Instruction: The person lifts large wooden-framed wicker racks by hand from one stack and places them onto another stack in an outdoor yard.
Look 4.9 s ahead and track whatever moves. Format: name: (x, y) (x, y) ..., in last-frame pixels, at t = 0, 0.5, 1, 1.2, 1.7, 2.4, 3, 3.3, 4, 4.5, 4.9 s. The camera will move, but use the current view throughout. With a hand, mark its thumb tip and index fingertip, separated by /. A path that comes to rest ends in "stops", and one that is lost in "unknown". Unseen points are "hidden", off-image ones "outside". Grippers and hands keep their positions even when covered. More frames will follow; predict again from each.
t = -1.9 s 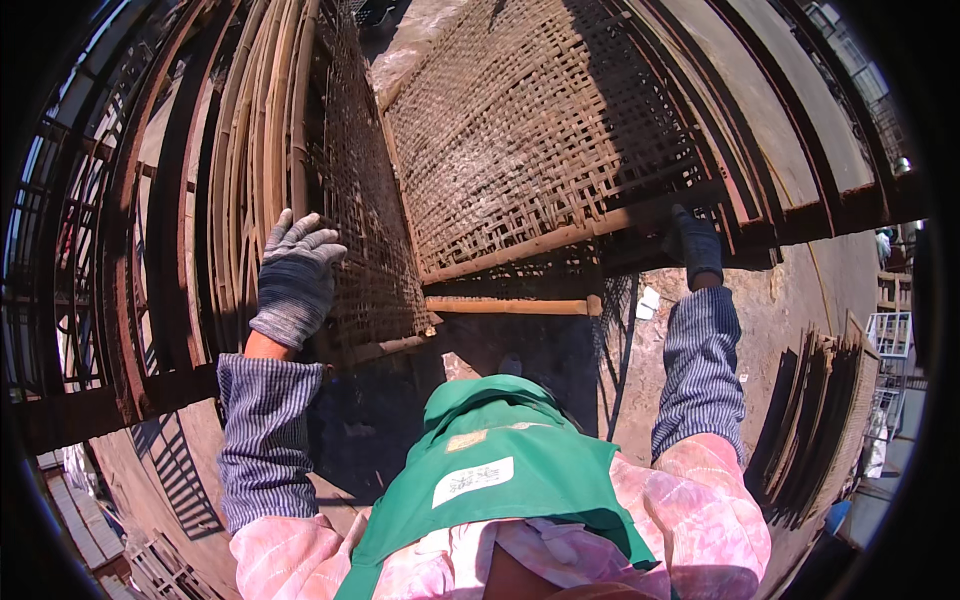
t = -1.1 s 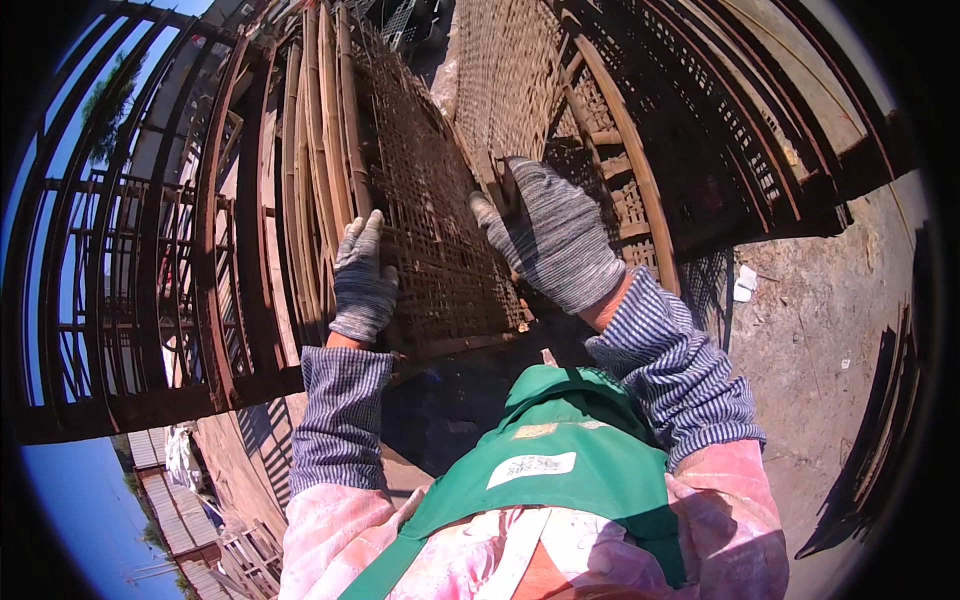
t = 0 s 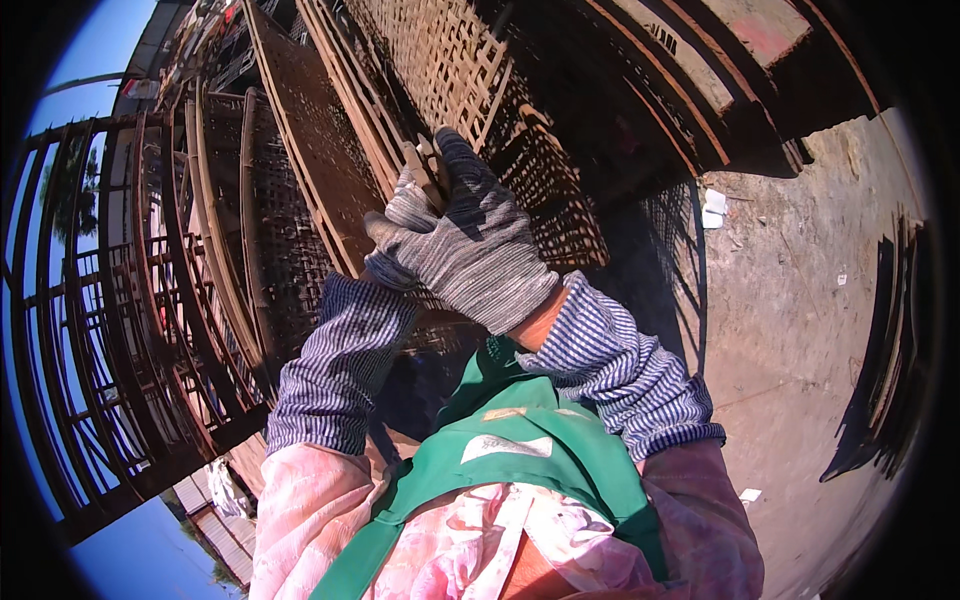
broken wicker rack with protruding wooden post: (442, 75) (456, 80) (351, 167) (323, 177) (309, 187) (334, 170) (310, 218) (304, 214) (311, 178) (298, 185) (296, 179)
wooden-framed wicker rack with cross braces: (547, 187) (547, 215) (505, 168) (501, 166) (475, 152) (498, 151) (467, 159) (488, 141) (448, 141) (476, 121) (484, 126)
left hand: (475, 202)/(450, 147) (520, 200)/(505, 169) (347, 298)/(330, 275) (332, 305)/(314, 291) (336, 315)/(315, 301) (348, 306)/(329, 290) (323, 313)/(306, 295) (326, 322)/(306, 304) (345, 308)/(326, 295) (306, 324)/(288, 313) (311, 319)/(292, 308)
right hand: (378, 233)/(429, 155) (573, 208)/(591, 184) (575, 246)/(595, 230) (578, 247)/(590, 232) (546, 233)/(577, 218) (576, 250)/(593, 237) (535, 223)/(570, 207) (580, 199)/(600, 193) (505, 227)/(531, 206) (591, 178)/(601, 172) (587, 194)/(611, 191)

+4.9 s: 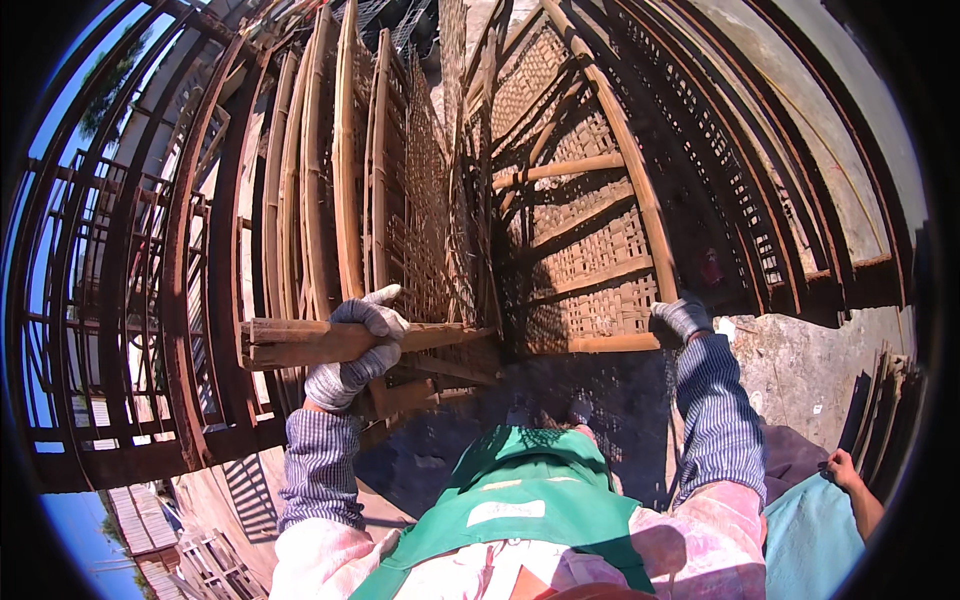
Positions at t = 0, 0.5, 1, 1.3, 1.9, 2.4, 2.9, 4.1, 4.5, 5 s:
broken wicker rack with protruding wooden post: (447, 187) (425, 227) (448, 146) (469, 141) (485, 166) (499, 158) (487, 133) (497, 140) (484, 142) (487, 151)
wooden-framed wicker rack with cross braces: (578, 210) (568, 216) (587, 212) (593, 219) (554, 261) (574, 222) (580, 209) (596, 240) (605, 259) (604, 257)
left hand: (399, 349)/(381, 328) (414, 345)/(399, 318) (454, 355)/(447, 309) (452, 359)/(444, 303) (470, 352)/(458, 294) (474, 357)/(458, 297) (464, 358)/(438, 278) (470, 357)/(444, 281) (478, 356)/(462, 344) unknown
right hand: (652, 305)/(668, 307) (618, 309)/(645, 301) (646, 300)/(677, 292) (650, 311)/(671, 307) (574, 353)/(595, 334) (628, 322)/(639, 319) (680, 283)/(676, 282) (646, 308)/(648, 314) (660, 309)/(657, 310) (664, 304)/(661, 307)

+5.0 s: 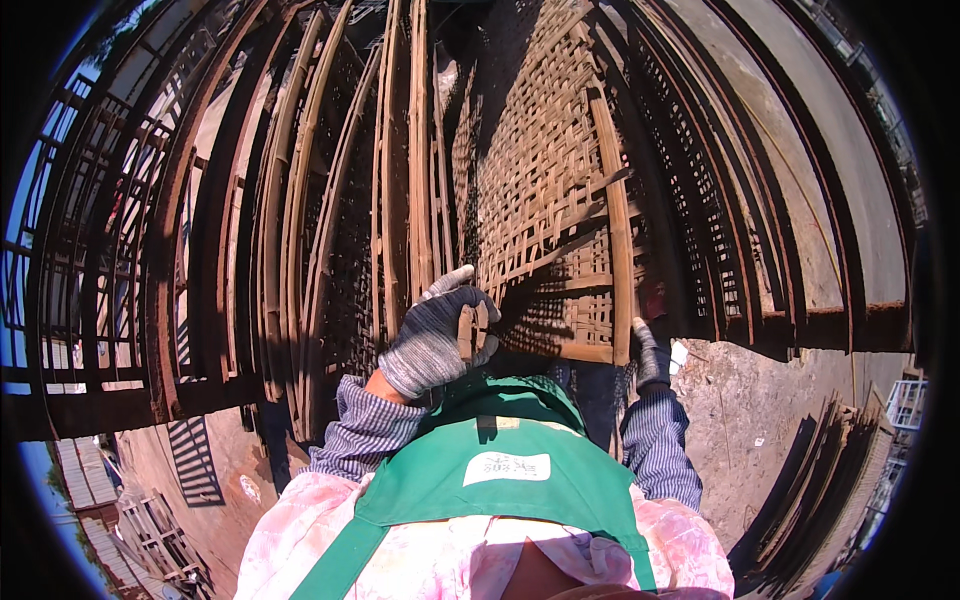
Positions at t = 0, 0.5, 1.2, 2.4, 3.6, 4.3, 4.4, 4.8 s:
broken wicker rack with protruding wooden post: (538, 164) (539, 171) (541, 173) (534, 160) (541, 156) (544, 152) (549, 154) (484, 175)
wooden-framed wicker rack with cross braces: (593, 270) (594, 275) (596, 276) (594, 244) (605, 255) (606, 281) (610, 283) (572, 189)
right hand: (639, 320)/(635, 323) (636, 322)/(626, 322) (634, 324)/(628, 326) (638, 321)/(653, 311) (640, 318)/(647, 311) (649, 317)/(653, 314) stops

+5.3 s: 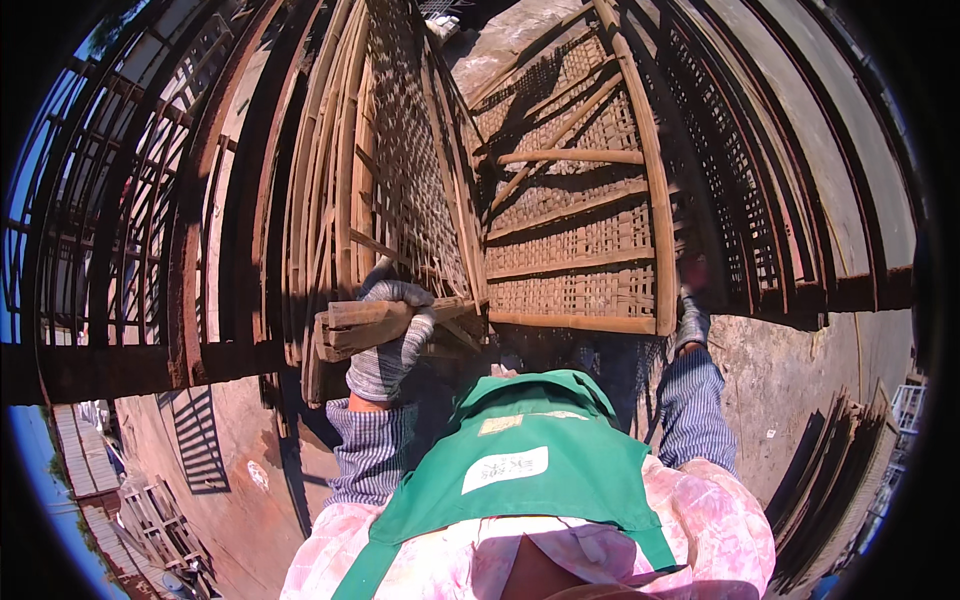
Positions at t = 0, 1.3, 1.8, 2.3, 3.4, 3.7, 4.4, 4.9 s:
wooden-framed wicker rack with cross braces: (570, 187) (519, 148) (528, 100) (544, 145) (479, 175) (484, 171) (473, 218) (481, 204)
wooden-framed open-weave wicker rack: hidden (588, 143) (600, 70) (618, 135) (622, 239) (628, 265) (704, 368) (685, 341)
left hand: (430, 315)/(417, 296) (545, 311)/(530, 277) (566, 216)/(535, 172) (590, 233)/(554, 188) (492, 229)/(459, 202) (499, 230)/(469, 204) (451, 206)/(450, 202) (478, 219)/(453, 191)
right hand: (686, 284)/(680, 290) (535, 352)/(541, 345) (585, 138)/(571, 150) (580, 145)/(579, 153) (664, 208)/(677, 202) (685, 231)/(699, 223) (784, 427)/(789, 404) (772, 481)/(788, 466)

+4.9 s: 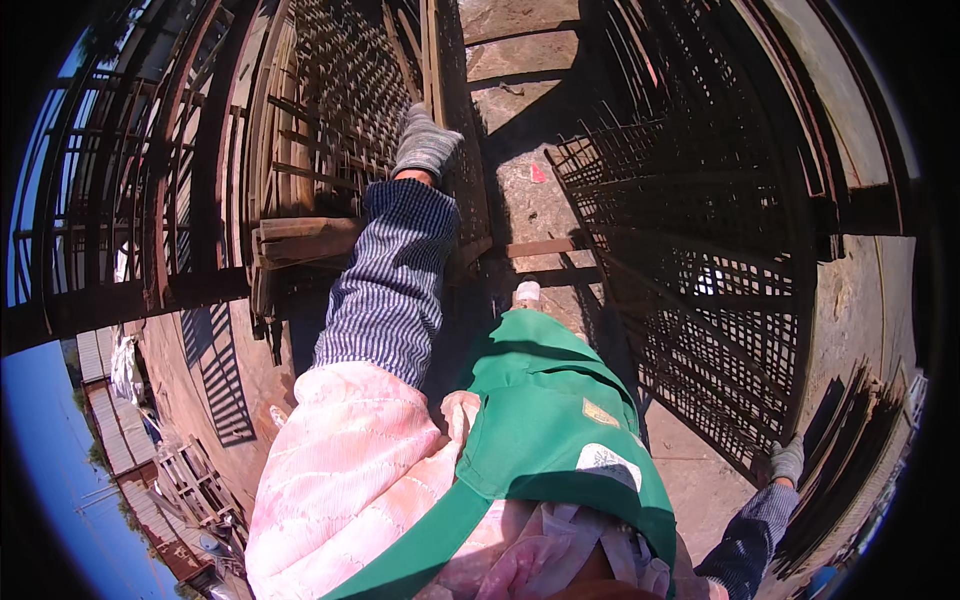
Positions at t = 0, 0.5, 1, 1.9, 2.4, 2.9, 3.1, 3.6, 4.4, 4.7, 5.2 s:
broken wicker rack with protruding wooden post: (345, 105) (345, 105) (345, 105) (349, 106) (375, 122) (395, 117) (406, 104) (430, 130) stops
wooden-framed wicker rack with cross braces: (450, 120) (459, 78) (477, 70) (534, 96) (533, 108) (538, 99) (537, 94) (515, 77) (521, 123) (507, 117) (545, 130)
wooden-framed open-weave wicker rack: (690, 270) (646, 201) stops
left hand: (447, 135)/(421, 111) (498, 142)/(459, 112) (531, 149)/(494, 112) (410, 147)/(391, 144) (427, 156)/(411, 156) (444, 149)/(418, 147) (460, 157)/(431, 150) (570, 200)/(520, 149) (567, 237)/(546, 199) (567, 229)/(540, 194) (464, 251)/(466, 253)
right hand: (779, 446)/(799, 431) (494, 88)/(535, 75) (516, 57)/(512, 55) (558, 54)/(567, 53) (572, 75)/(569, 62) (574, 73)/(584, 69) (569, 72)/(581, 69) (533, 60)/(556, 53) (558, 11)/(569, 21) (551, 11)/(562, 17) (571, 5)/(578, 13)

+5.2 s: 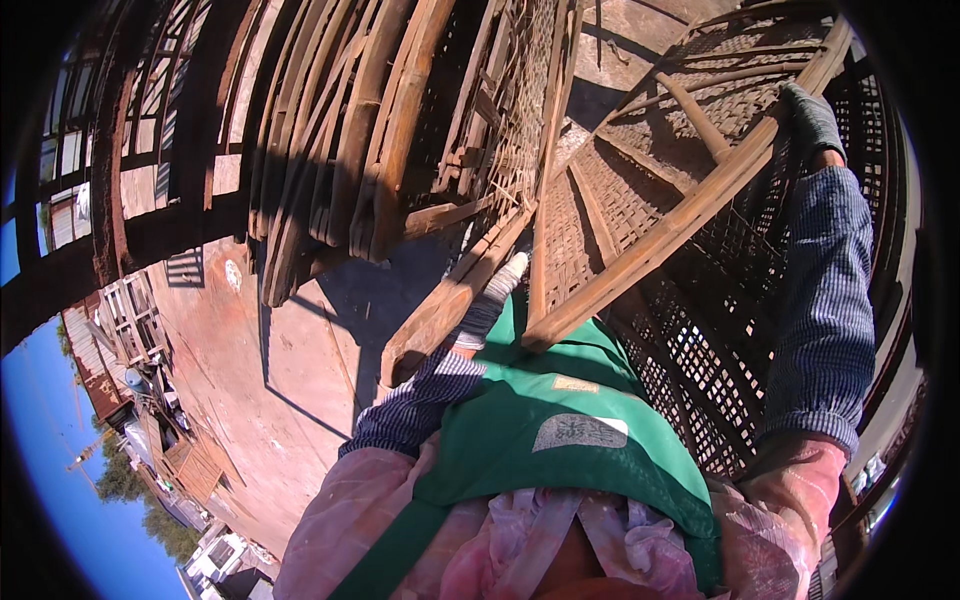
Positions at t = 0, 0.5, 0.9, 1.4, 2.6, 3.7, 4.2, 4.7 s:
broken wicker rack with protruding wooden post: (525, 105) (502, 100) (499, 114) (512, 109) (501, 52) outside stops
wooden-framed wicker rack with cross braces: (667, 157) (667, 162) (667, 163) (672, 169) (676, 178) (694, 183) (689, 173) (688, 222)
left hand: (527, 254)/(525, 251) (516, 249)/(512, 239) (521, 262)/(503, 255) (525, 253)/(516, 238) (486, 176)/(448, 147) (559, 346)/(574, 307) (566, 304)/(571, 296) (570, 365)/(576, 337)
right hand: (784, 78)/(782, 88) (779, 75)/(777, 81) (782, 76)/(781, 84) (757, 117)/(778, 124) (700, 201)/(744, 196) (696, 217)/(713, 219) (762, 157)/(758, 148) (826, 150)/(813, 148)

